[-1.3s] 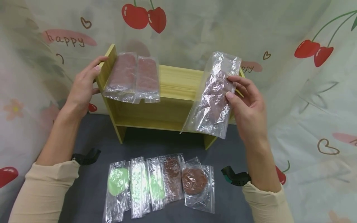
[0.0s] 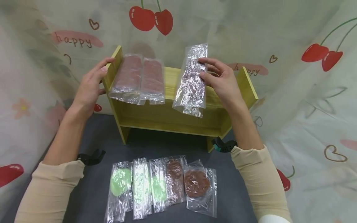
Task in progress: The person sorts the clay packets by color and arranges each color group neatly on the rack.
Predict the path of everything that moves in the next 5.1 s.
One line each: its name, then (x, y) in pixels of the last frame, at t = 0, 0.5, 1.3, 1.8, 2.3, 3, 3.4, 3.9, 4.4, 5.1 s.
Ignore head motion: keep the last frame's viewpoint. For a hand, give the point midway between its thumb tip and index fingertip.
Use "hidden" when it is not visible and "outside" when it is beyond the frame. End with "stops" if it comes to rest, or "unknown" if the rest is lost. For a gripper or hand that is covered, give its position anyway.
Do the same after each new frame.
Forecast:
clear packet of oblong brown clay: (192, 79) (181, 81) (176, 83) stops
right hand: (198, 69) (185, 69) (181, 74) (183, 75) (190, 75) (203, 88) (209, 101) (212, 120) (213, 136) (211, 154)

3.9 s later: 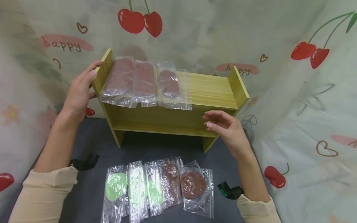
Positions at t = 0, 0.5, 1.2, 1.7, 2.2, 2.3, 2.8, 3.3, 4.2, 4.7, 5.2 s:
clear packet of round brown clay: (194, 186) (194, 186) (194, 186) (194, 186) (194, 186) (194, 186) (194, 186) (194, 187) (193, 187) (194, 186) (198, 178)
right hand: (205, 120) (207, 136) (207, 154) (206, 161) (204, 167) (204, 167) (202, 169) (196, 174) (194, 177) (195, 175) (201, 168)

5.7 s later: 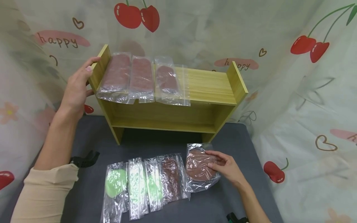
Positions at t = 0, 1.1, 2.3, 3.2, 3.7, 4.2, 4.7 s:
clear packet of round brown clay: (201, 167) (210, 147) (213, 108) (210, 81) (201, 71) (187, 71) (183, 76)
right hand: (206, 157) (222, 141) (231, 102) (227, 78) (214, 68) (200, 69) (194, 77)

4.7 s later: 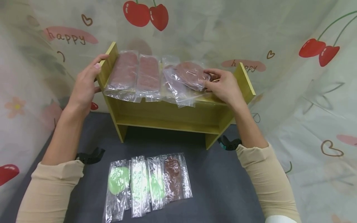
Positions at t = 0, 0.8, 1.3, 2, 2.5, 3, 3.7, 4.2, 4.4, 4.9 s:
right hand: (201, 77) (207, 79) (209, 92) (207, 121) (203, 139) (197, 152) (188, 164) (184, 169) (183, 170) (179, 171)

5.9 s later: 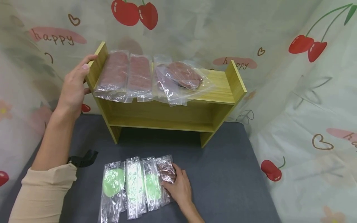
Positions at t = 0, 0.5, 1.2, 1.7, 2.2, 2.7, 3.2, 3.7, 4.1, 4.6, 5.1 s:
clear packet of long brown clay: (166, 174) (167, 175) (178, 162) (189, 157) (202, 149) (215, 142) (218, 122) (219, 101) (219, 87) (215, 79) (211, 79)
right hand: (168, 170) (169, 166) (179, 155) (191, 149) (204, 141) (219, 134) (222, 118) (222, 101) (221, 88) (217, 78) (213, 80)

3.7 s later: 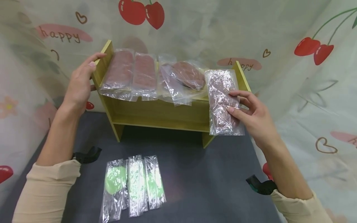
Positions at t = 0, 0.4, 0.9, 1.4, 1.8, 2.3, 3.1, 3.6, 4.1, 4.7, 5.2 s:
clear packet of long brown clay: (224, 102) (224, 88) (220, 80) (216, 80) (215, 81) stops
left hand: (103, 60) (104, 60) (103, 60) (103, 60) (102, 60) (102, 59) (98, 87) (100, 113) (100, 132) (102, 149) (104, 159)
right hand: (227, 102) (226, 89) (222, 79) (218, 81) (219, 82) (231, 75) (243, 77) (239, 80) stops

